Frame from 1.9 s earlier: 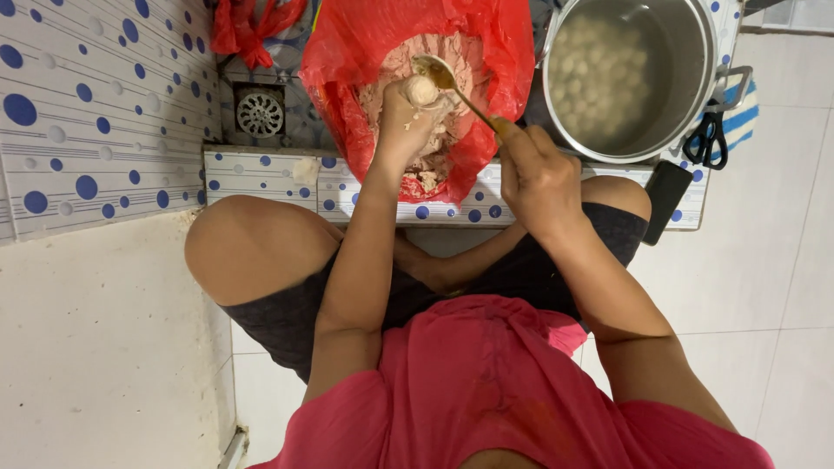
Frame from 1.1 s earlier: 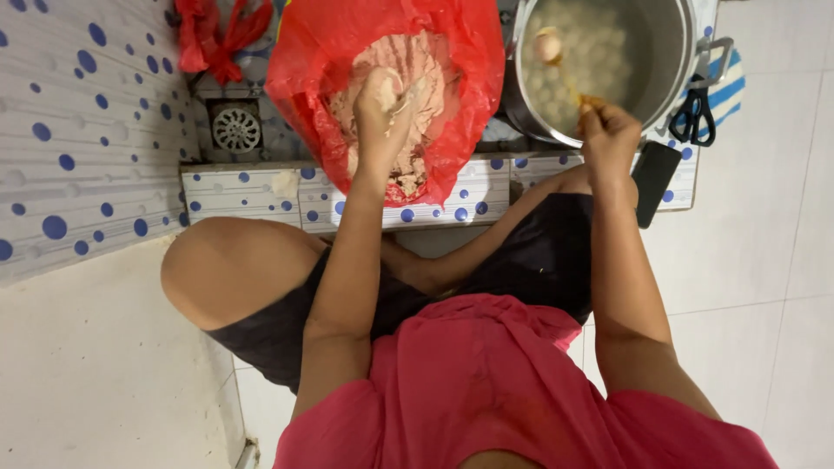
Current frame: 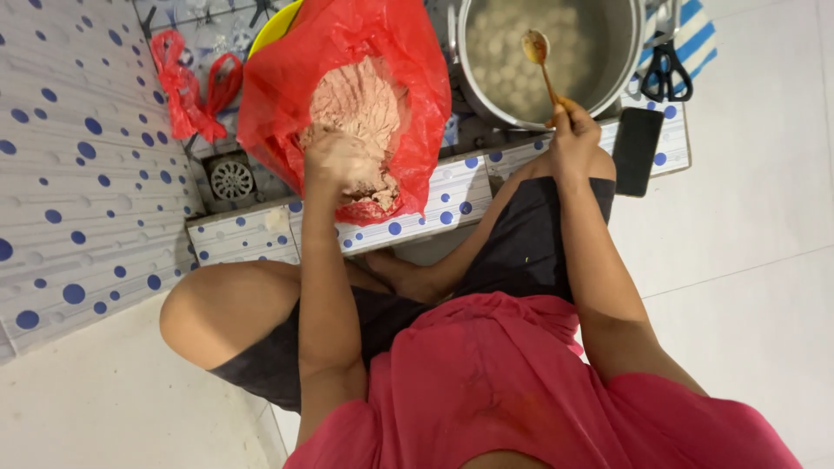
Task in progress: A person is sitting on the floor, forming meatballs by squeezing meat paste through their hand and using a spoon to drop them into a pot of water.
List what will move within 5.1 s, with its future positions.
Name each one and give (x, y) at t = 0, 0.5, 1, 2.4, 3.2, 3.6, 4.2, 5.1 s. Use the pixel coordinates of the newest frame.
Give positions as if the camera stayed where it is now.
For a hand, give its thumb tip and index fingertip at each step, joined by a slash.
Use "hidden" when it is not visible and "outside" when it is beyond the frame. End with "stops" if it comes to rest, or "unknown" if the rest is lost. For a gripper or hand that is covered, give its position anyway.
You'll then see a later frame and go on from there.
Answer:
gold spoon: (547, 78) (543, 71) (543, 72) (544, 73) (542, 73) (542, 73) (544, 74) (372, 133)
left hand: (336, 146)/(346, 143) (342, 121)/(326, 125) (327, 118)/(322, 122) (370, 135)/(353, 126) (377, 139)/(354, 123) (349, 132)/(345, 127) (363, 141)/(346, 153) (379, 142)/(357, 141)
right hand: (562, 105)/(559, 97) (557, 96)/(555, 88) (557, 98)/(555, 89) (558, 95)/(555, 86) (557, 96)/(554, 87) (557, 96)/(553, 87) (559, 96)/(556, 88) (418, 161)/(404, 154)

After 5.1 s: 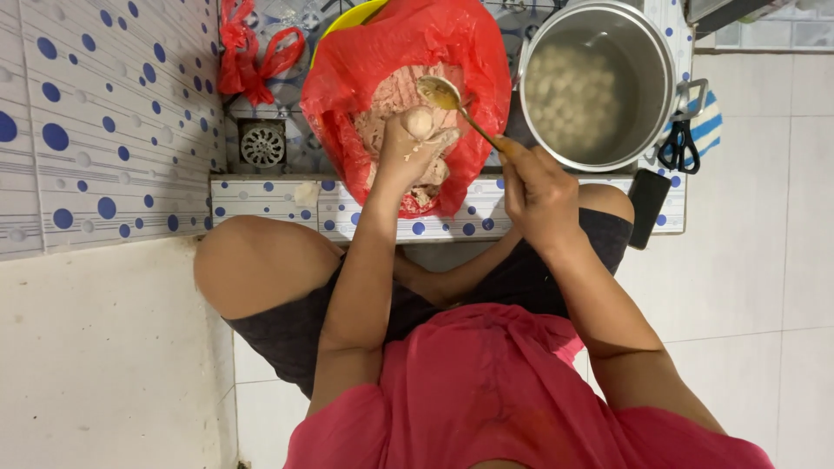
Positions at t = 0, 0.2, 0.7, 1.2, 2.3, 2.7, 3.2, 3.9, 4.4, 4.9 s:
gold spoon: (472, 121) (464, 123) (459, 148) (570, 104) (612, 131) (600, 135) (601, 136) (599, 129) stops
pale pink meatball: (418, 122) (417, 120) (424, 131) (555, 79) hidden hidden hidden hidden hidden hidden
pale pink meatball: hidden hidden hidden hidden hidden hidden (384, 98) (406, 117) stops
left hand: (460, 135)/(440, 129) (457, 131)/(445, 126) (425, 142)/(424, 132) (423, 126)/(419, 124) (399, 165)/(401, 145) (412, 94)/(386, 137) (424, 108)/(404, 118) (445, 123)/(435, 114) (436, 113)/(411, 129) (435, 131)/(425, 107)
right hand: (505, 156)/(496, 146) (498, 155)/(489, 146) (485, 164)/(479, 158) (585, 124)/(580, 129) (616, 161)/(614, 152) (607, 163)/(604, 151) (609, 163)/(604, 153) (606, 157)/(600, 149) stops

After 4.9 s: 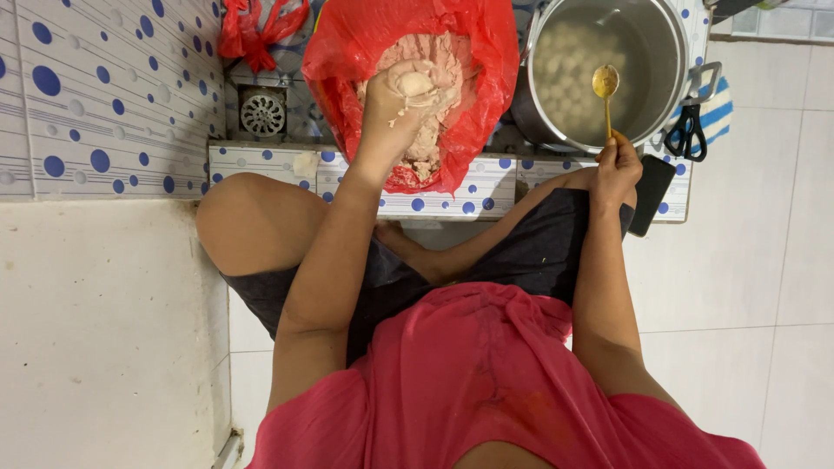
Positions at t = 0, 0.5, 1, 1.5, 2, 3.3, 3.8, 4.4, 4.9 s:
gold spoon: (609, 108) (608, 108) (609, 107) (579, 90) (466, 93) (590, 88) (555, 92) (473, 158) (493, 152)
pale pink meatball: (414, 83) (412, 82) (412, 88) (422, 86) (415, 89) (574, 71) hidden hidden hidden
left hand: (444, 98)/(435, 71) (433, 67)/(440, 89) (448, 99)/(436, 82) (457, 86)/(449, 85) (449, 102)/(434, 84) (429, 106)/(423, 104) (453, 85)/(445, 90) (487, 125)/(475, 102) (432, 82)/(427, 75)
right hand: (616, 139)/(610, 129) (616, 138)/(610, 130) (617, 138)/(611, 129) (597, 131)/(592, 123) (510, 134)/(498, 116) (600, 107)/(597, 101) (569, 119)/(563, 121) (498, 168)/(489, 167) (523, 171)/(515, 166)

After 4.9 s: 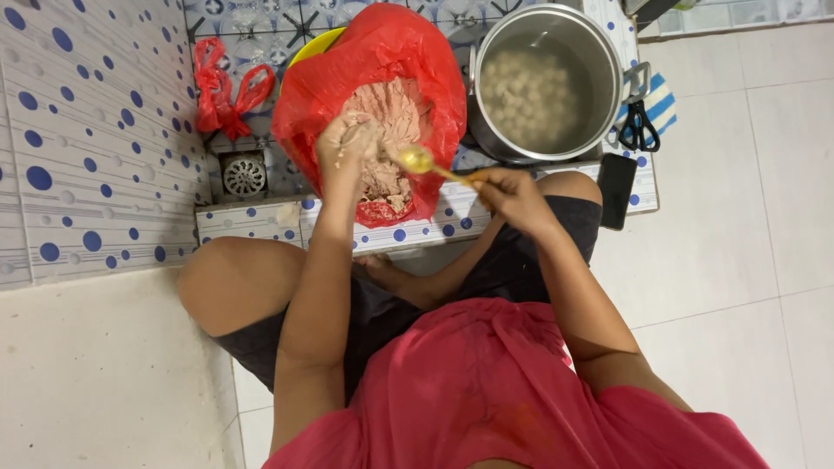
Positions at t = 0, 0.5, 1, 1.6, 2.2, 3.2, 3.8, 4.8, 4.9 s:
gold spoon: (446, 173) (480, 153) (486, 145) (485, 147) (483, 147) (483, 147) (485, 130) (416, 153) (421, 157)
pale pink meatball: hidden (354, 131) (373, 131) (376, 135) (378, 137) (380, 137) (383, 133) (383, 140) (387, 143)
left hand: (375, 121)/(369, 117) (376, 133)/(370, 134) (401, 121)/(392, 121) (406, 140)/(389, 146) (411, 135)/(395, 129) (404, 144)/(396, 141) (414, 131)/(403, 124) (398, 152)/(393, 147) (394, 157)/(389, 151)
right hand: (475, 185)/(467, 182) (496, 170)/(491, 163) (499, 165)/(493, 159) (497, 165)/(492, 159) (497, 166)/(492, 160) (496, 165)/(491, 159) (503, 157)/(498, 148) (440, 170)/(433, 167) (447, 171)/(436, 170)

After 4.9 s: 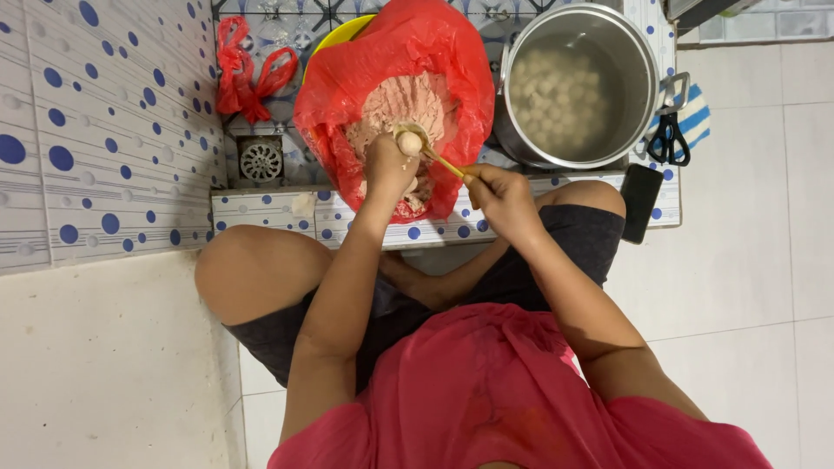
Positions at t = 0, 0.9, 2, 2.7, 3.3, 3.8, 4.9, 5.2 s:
gold spoon: (443, 160) (582, 90) (471, 178) (561, 120) stops
left hand: (413, 155)/(409, 148) (415, 144)/(402, 155) (449, 147)/(447, 140) (429, 134)/(413, 127) (425, 113)/(425, 121) (432, 137)/(419, 146) (439, 140)/(423, 140) (435, 118)/(430, 127)
right hand: (469, 176)/(458, 175) (589, 108)/(585, 102) (498, 185)/(489, 184) (569, 145)/(565, 140) stops

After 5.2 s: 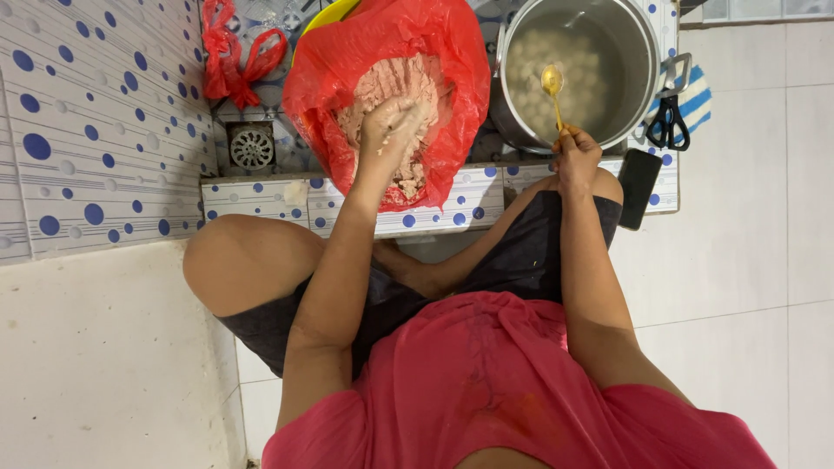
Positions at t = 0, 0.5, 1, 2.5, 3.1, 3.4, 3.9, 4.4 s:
gold spoon: (556, 107) (557, 107) (517, 108) (485, 132) (570, 101) (573, 100) (558, 106) (585, 84)
pale pink meatball: (396, 115) (397, 119) (400, 118) (457, 105) hidden hidden hidden hidden
left hand: (427, 103)/(423, 113) (420, 126)/(410, 131) (419, 111)/(425, 107) (414, 131)/(413, 124) (414, 129)/(405, 140) (415, 125)/(401, 138) stops
right hand: (564, 130)/(561, 124) (565, 130)/(562, 124) (539, 136)/(534, 128) (507, 154)/(501, 150) (580, 111)/(574, 109) (588, 113)/(582, 112) (577, 115)/(568, 114) (610, 122)/(611, 119)

